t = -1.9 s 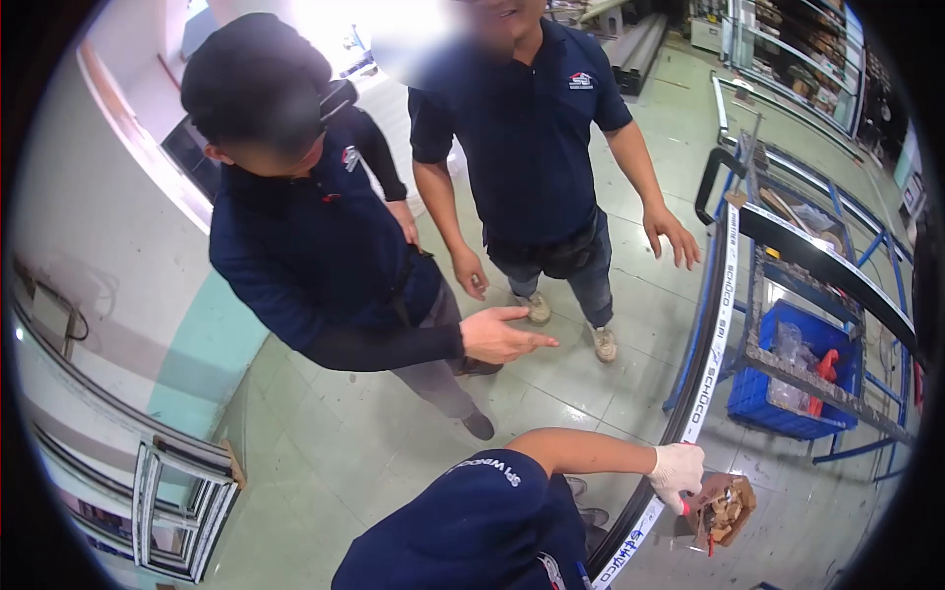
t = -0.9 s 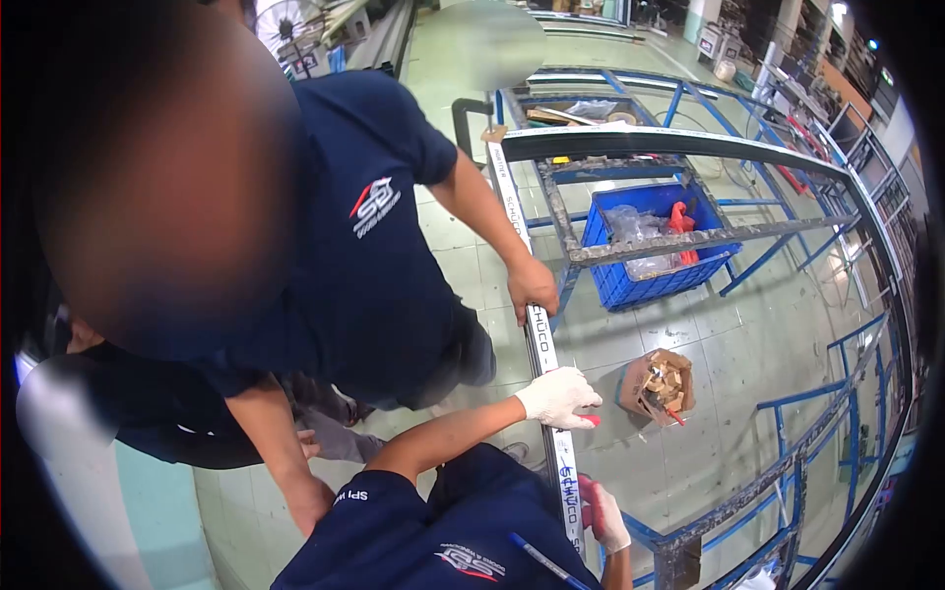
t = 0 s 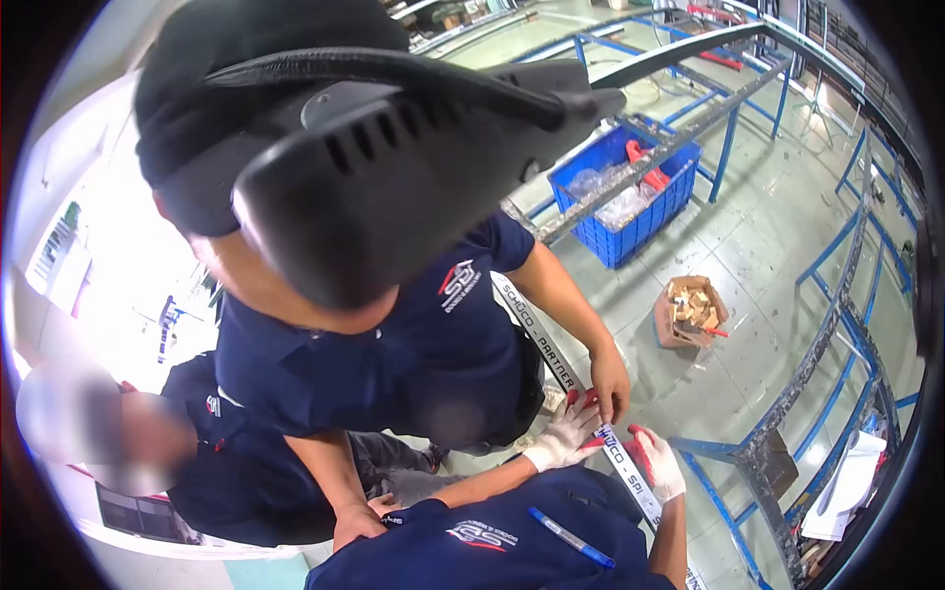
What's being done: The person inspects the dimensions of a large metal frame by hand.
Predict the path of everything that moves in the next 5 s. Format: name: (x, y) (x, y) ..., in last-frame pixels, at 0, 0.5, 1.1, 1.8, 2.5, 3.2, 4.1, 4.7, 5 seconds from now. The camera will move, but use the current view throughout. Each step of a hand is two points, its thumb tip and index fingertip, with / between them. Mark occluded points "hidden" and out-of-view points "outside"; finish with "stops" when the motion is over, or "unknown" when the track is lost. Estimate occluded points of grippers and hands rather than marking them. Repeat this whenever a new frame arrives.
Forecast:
large black metal frame with white printed tape: (632, 479) (650, 514) (663, 536) stops
left hand: (600, 442)/(606, 409) (626, 445)/(590, 418) (648, 470)/(617, 460) (651, 472)/(624, 454) (645, 472)/(618, 457) (646, 479)/(618, 461) (672, 516)/(647, 502) stops
right hand: (641, 433)/(634, 429) (684, 543)/(684, 530) outside/(700, 573) outside/(696, 580) outside/(691, 578) outside/(693, 568) (673, 589)/(690, 570) stops

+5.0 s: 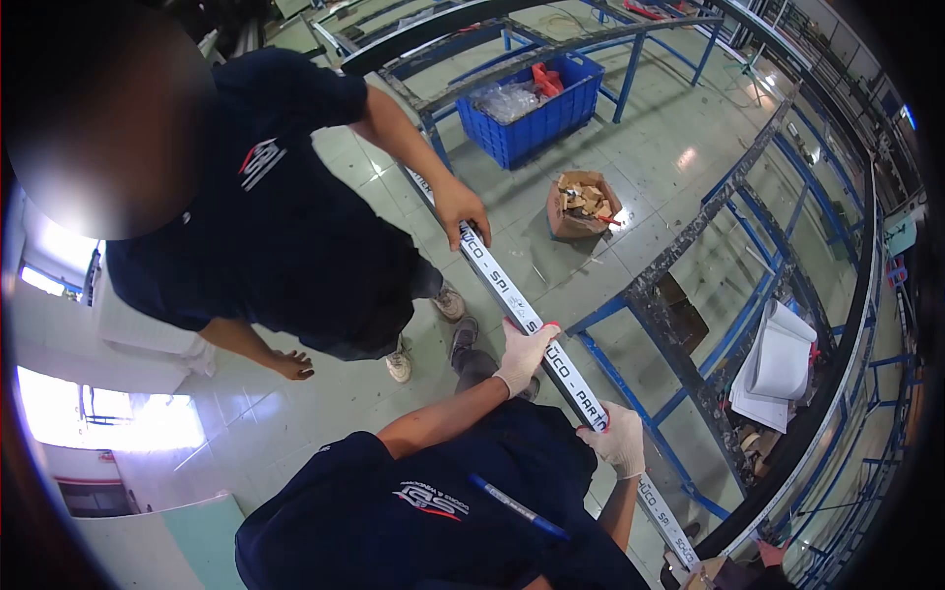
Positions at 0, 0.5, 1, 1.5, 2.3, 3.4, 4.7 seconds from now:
large black metal frame with white printed tape: (549, 351) (551, 349) (547, 346) (559, 352) (546, 347) (559, 360) (571, 374)
left hand: (556, 324)/(527, 319) (553, 324)/(518, 317) (539, 327)/(493, 317) (539, 330)/(498, 320) (551, 325)/(537, 308) (546, 290)/(537, 277) (577, 356)/(569, 344)
right hand: (582, 433)/(594, 410) (572, 440)/(588, 390) (570, 437)/(579, 407) (597, 467)/(614, 454) (612, 479)/(642, 458) (628, 489)/(645, 468) (630, 488)/(648, 467)

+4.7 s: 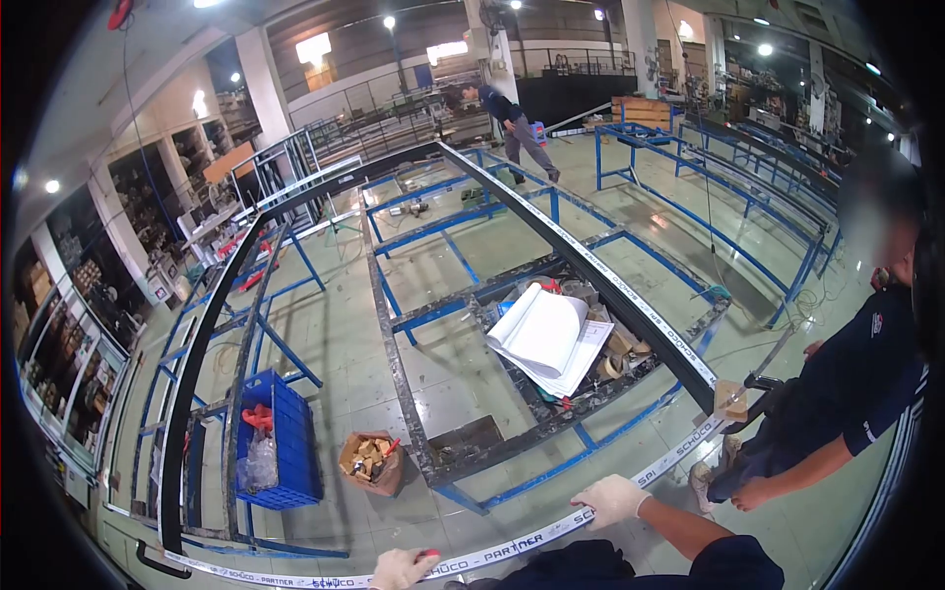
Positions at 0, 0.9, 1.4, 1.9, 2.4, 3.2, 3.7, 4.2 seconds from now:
large black metal frame with white printed tape: (455, 565) (448, 567) (446, 567) (455, 564) (452, 567) (451, 558) (489, 535) (522, 513)
left hand: (438, 559)/(433, 557) (396, 564)/(390, 563) (410, 561)/(402, 567) (405, 562)/(394, 565) (403, 553)/(394, 552) (384, 553)/(383, 561) unknown

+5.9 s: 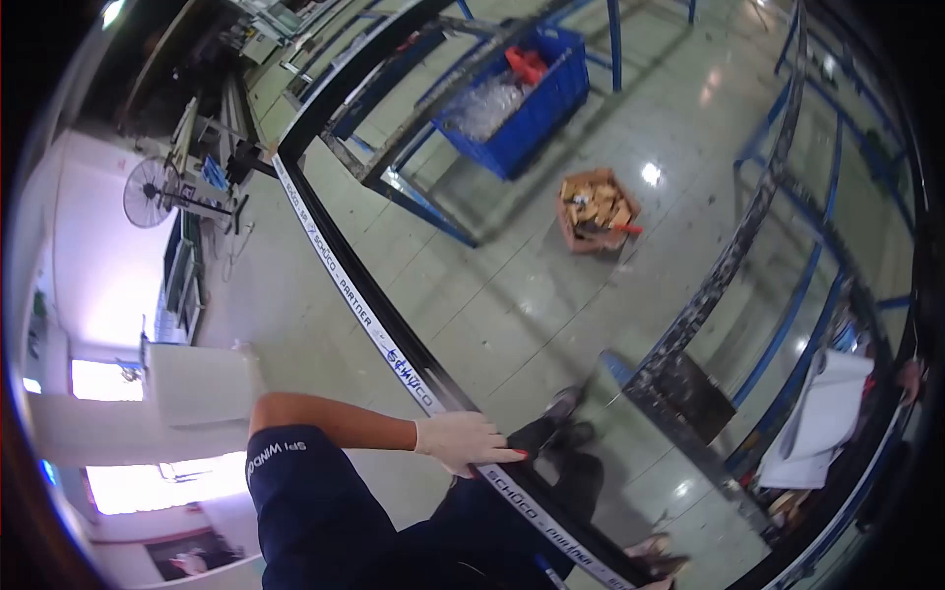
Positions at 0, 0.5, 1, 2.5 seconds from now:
large black metal frame with white printed tape: (505, 487) (515, 494) (518, 497) (514, 512)
left hand: (473, 475)/(518, 450) (481, 487)/(505, 460) (479, 484)/(505, 467) (492, 503)/(522, 490)
right hand: (664, 579)/outside (669, 585)/outside outside outside

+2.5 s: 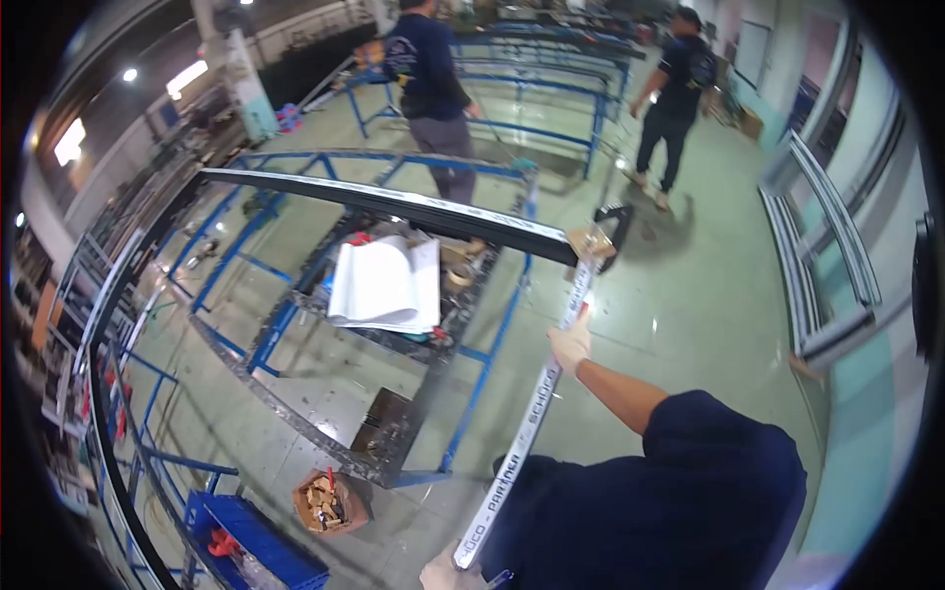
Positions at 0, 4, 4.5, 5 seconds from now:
large black metal frame with white printed tape: (472, 546) hidden hidden (455, 555)

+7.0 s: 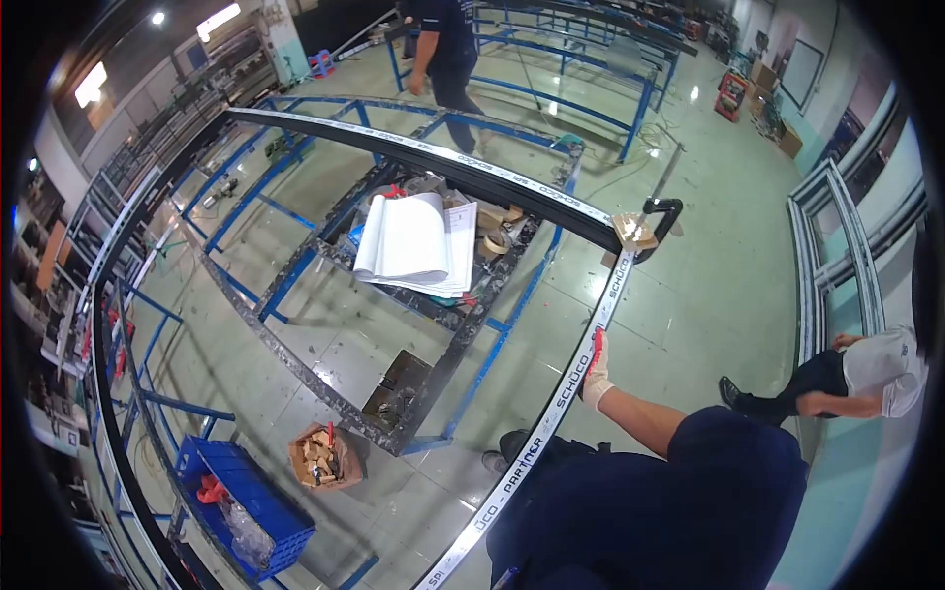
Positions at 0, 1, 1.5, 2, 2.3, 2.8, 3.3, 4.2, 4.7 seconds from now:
right hand: (600, 331)/(583, 331) (604, 330)/(583, 330) (602, 328)/(569, 332) (603, 327)/(568, 333) (604, 330)/(573, 332) (602, 330)/(577, 325) (577, 335)/(576, 338) (572, 355)/(587, 348) (571, 355)/(584, 352)

